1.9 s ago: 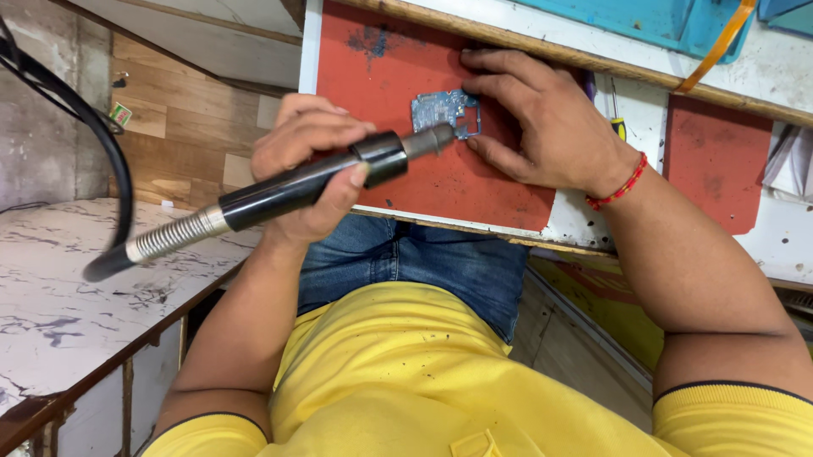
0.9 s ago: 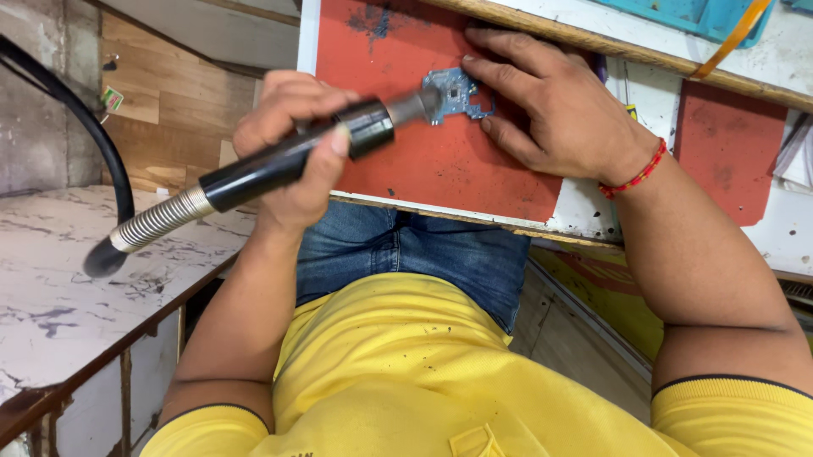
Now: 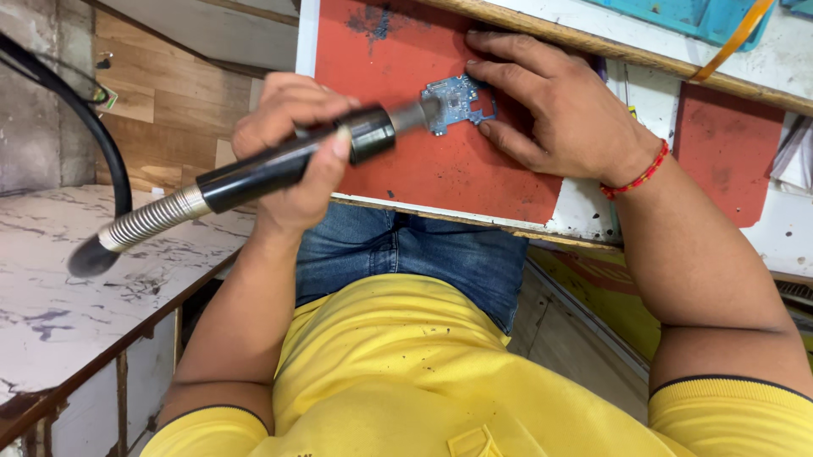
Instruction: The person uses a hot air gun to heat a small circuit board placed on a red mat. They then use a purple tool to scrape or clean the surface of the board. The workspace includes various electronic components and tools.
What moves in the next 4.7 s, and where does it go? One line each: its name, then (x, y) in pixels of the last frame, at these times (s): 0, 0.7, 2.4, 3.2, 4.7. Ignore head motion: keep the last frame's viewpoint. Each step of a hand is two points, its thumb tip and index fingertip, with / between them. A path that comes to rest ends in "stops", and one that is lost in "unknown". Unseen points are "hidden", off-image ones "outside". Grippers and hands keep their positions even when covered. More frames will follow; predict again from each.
black hot air gun: (285, 164) (289, 175) (301, 175) (289, 173) (299, 163)
left hand: (352, 137)/(342, 113) (351, 147)/(344, 120) (370, 154)/(362, 124) (350, 135)/(340, 111) (372, 146)/(363, 114)

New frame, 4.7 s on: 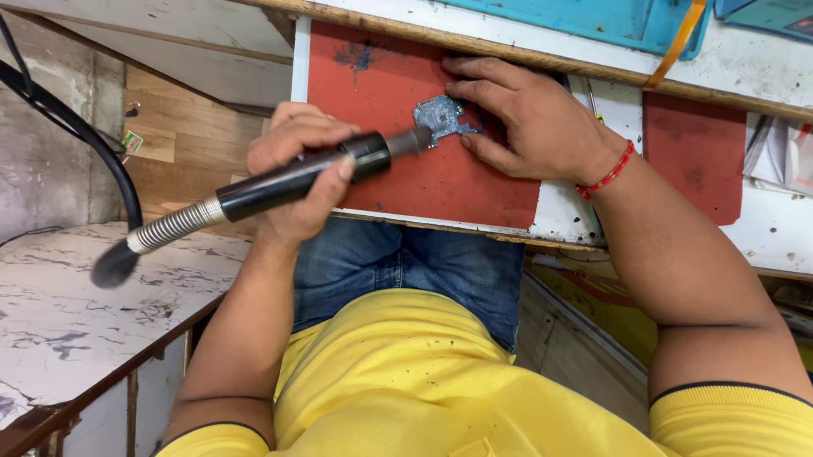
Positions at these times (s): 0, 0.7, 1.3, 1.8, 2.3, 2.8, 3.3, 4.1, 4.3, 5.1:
left hand: (355, 164)/(348, 136) (359, 163)/(349, 134) (360, 159)/(346, 133) (359, 164)/(349, 135) (354, 170)/(348, 143) (354, 158)/(342, 135) (346, 152)/(337, 130) (352, 164)/(342, 139) (347, 163)/(336, 140) (340, 158)/(334, 138)

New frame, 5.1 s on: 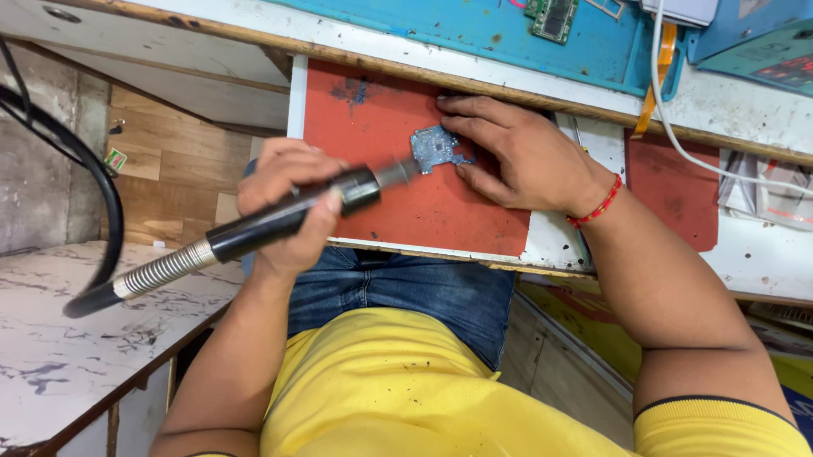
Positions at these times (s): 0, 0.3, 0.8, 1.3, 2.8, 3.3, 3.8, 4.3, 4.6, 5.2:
black hot air gun: (282, 220) (274, 208) (279, 219) (272, 212) (285, 210) (281, 206) (276, 211) (290, 217) (289, 218) (279, 202)
left hand: (332, 187)/(326, 167) (334, 185)/(324, 169) (340, 194)/(337, 173) (334, 185)/(330, 168) (348, 193)/(339, 167) (340, 185)/(328, 159) (331, 186)/(324, 164) (346, 193)/(336, 169) (339, 187)/(329, 163) (335, 185)/(326, 166)

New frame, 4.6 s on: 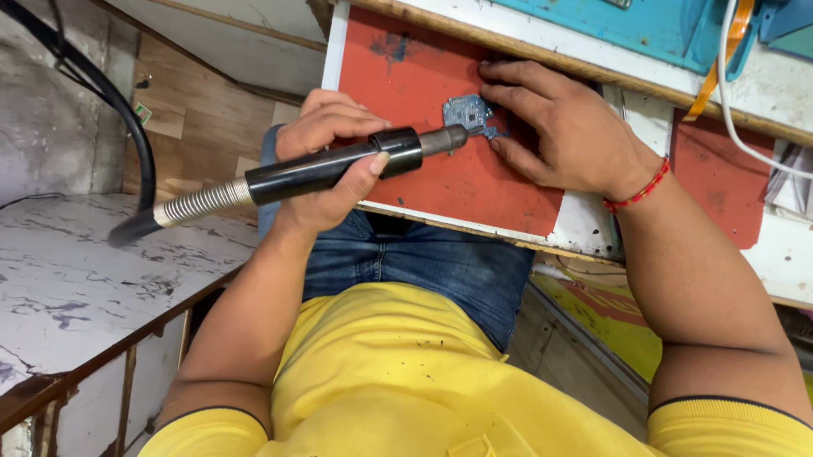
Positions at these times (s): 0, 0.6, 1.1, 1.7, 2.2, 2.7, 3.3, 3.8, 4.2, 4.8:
black hot air gun: (321, 170) (313, 152) (307, 152) (299, 149) (312, 154) (316, 165) (307, 155) (304, 157) (307, 157) (307, 169)
right hand: (503, 144)/(486, 90) (499, 144)/(485, 91) (502, 143)/(486, 88) (500, 136)/(485, 84) (497, 131)/(487, 71) stops

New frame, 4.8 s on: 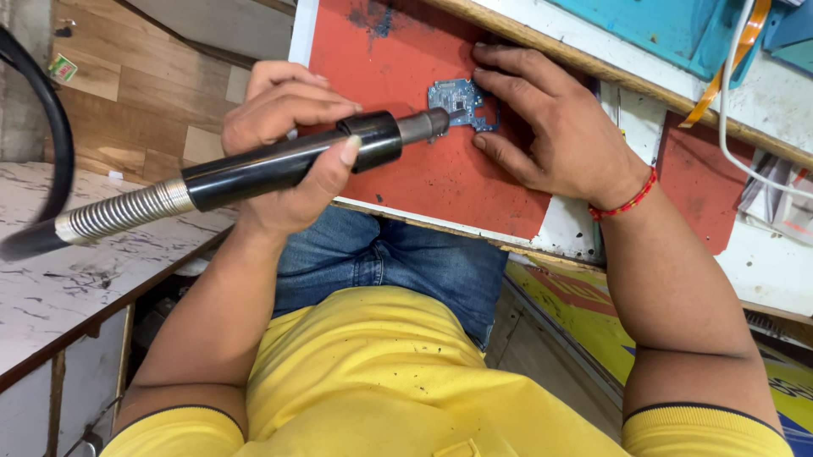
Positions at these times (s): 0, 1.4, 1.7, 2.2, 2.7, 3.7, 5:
black hot air gun: (280, 166) (291, 156) (291, 155) (292, 158) (310, 188) (307, 177) (299, 166)
left hand: (345, 128)/(331, 105) (358, 138)/(342, 112) (370, 146)/(355, 113) (371, 147)/(355, 112) (379, 155)/(364, 122) (373, 146)/(357, 119) (371, 160)/(359, 127)
right hand: (482, 140)/(478, 72) (489, 132)/(481, 75) (481, 136)/(479, 66) (492, 134)/(482, 70) (492, 145)/(476, 81) (499, 147)/(485, 83) (494, 142)/(484, 79)

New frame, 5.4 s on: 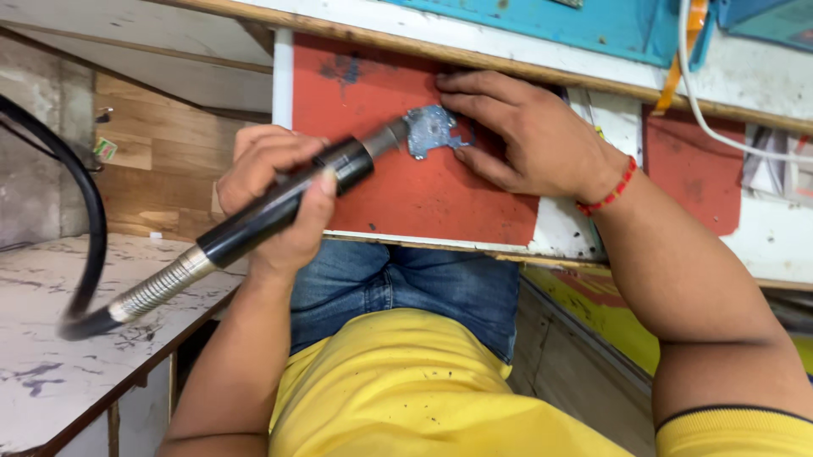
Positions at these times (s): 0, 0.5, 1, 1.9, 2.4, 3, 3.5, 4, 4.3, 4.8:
black hot air gun: (276, 207) (272, 208) (278, 209) (283, 198) (263, 195) (286, 212) (281, 204) (277, 202) (291, 202) (281, 211)
left hand: (331, 174)/(316, 151) (340, 184)/(321, 157) (347, 182)/(327, 156) (343, 174)/(326, 151) (323, 173)/(309, 151) (338, 177)/(319, 153) (340, 177)/(324, 153) (345, 181)/(330, 151) (351, 168)/(330, 141) (342, 189)/(324, 160)

